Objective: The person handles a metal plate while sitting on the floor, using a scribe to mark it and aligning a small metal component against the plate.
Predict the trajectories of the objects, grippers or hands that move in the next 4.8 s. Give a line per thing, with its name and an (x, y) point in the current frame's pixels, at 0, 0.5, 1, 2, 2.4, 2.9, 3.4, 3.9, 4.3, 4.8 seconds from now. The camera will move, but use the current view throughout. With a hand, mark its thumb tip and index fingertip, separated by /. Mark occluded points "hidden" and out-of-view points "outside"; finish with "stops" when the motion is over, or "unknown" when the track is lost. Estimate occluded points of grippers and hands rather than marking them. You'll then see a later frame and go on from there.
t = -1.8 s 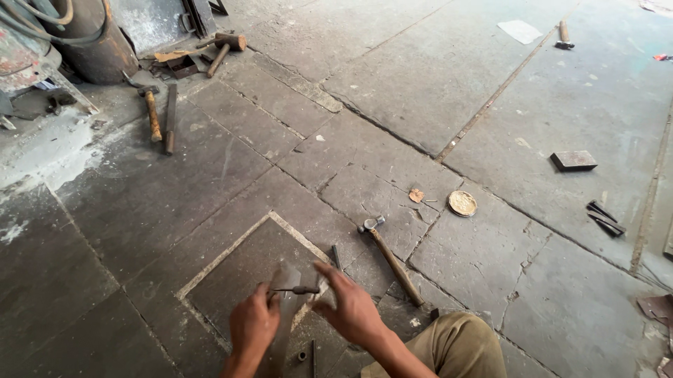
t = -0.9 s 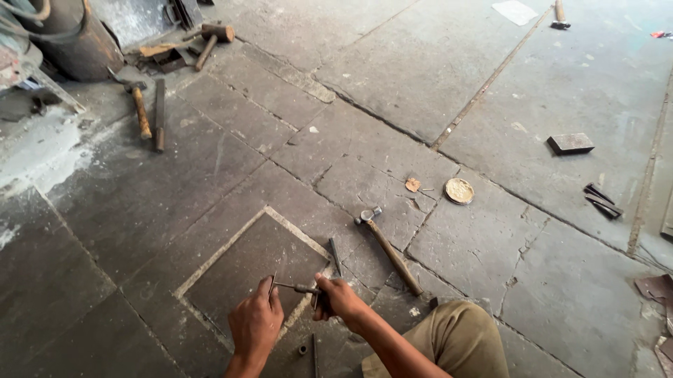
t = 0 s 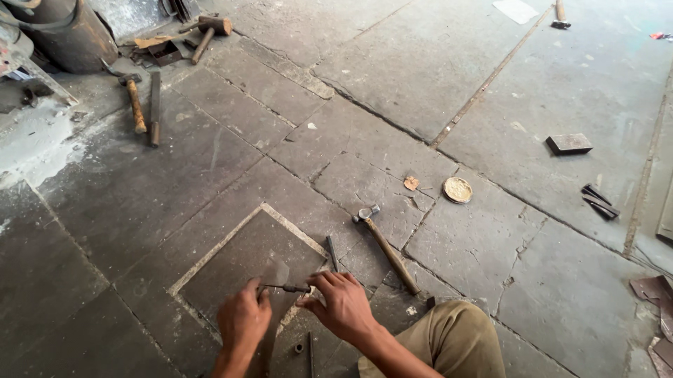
rusty brown metal plate: (260, 295) (280, 292) (272, 306) (265, 281) (265, 285) (266, 292) (271, 284) (272, 289) (270, 286) (277, 285)
T-handle tap wrench: (293, 289) (302, 289) (294, 281) (297, 280) (300, 284) (298, 275) (307, 273) (308, 282) (301, 275) (309, 288)
left hand: (267, 289)/(256, 278) (275, 288)/(273, 276) (263, 282)/(289, 289) (281, 287)/(268, 253) (277, 293)/(270, 265) (277, 290)/(270, 269) (280, 295)/(270, 265) (282, 294)/(272, 270) (281, 289)/(271, 266) (287, 294)/(278, 271)
right hand: (306, 287)/(319, 287) (322, 275)/(314, 300) (307, 306)/(314, 275) (322, 296)/(323, 270) (320, 286)/(323, 279) (329, 280)/(328, 280) (333, 289)/(335, 275) (326, 296)/(327, 283) (334, 289)/(333, 274) (323, 279)/(324, 290)

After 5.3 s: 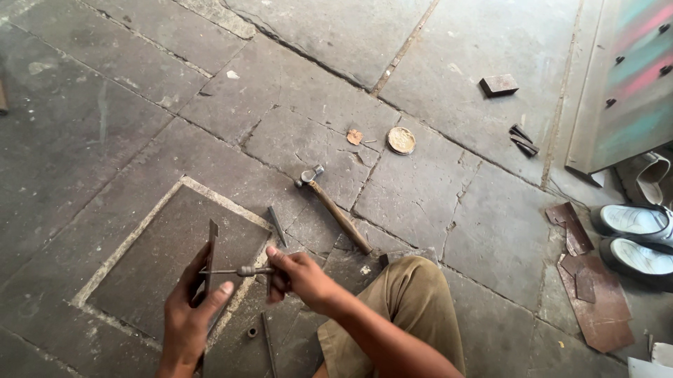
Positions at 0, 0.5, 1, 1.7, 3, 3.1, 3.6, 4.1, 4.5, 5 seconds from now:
rusty brown metal plate: (209, 273) (218, 275) (222, 276) (207, 300) (209, 278) (212, 273) (224, 265) (231, 267) (236, 269) (239, 268)
T-handle tap wrench: (249, 271) (258, 272) (263, 271) (235, 267) (246, 273) (251, 278) (256, 272) (260, 279) (266, 279) (266, 283)
left hand: (222, 287)/(206, 253) (229, 290)/(218, 259) (235, 290)/(217, 254) (209, 285)/(221, 271) (231, 287)/(218, 247) (236, 292)/(215, 249) (250, 289)/(216, 245) (254, 292)/(223, 250) (259, 295)/(222, 253) (263, 299)/(224, 252)
right hand: (267, 249)/(269, 275) (274, 247)/(267, 278) (272, 242)/(268, 276) (262, 274)/(266, 250) (260, 278)/(236, 259) (262, 292)/(235, 269) (256, 281)/(254, 270) (257, 293)/(260, 278) (261, 289)/(262, 274) (262, 291)/(259, 271)

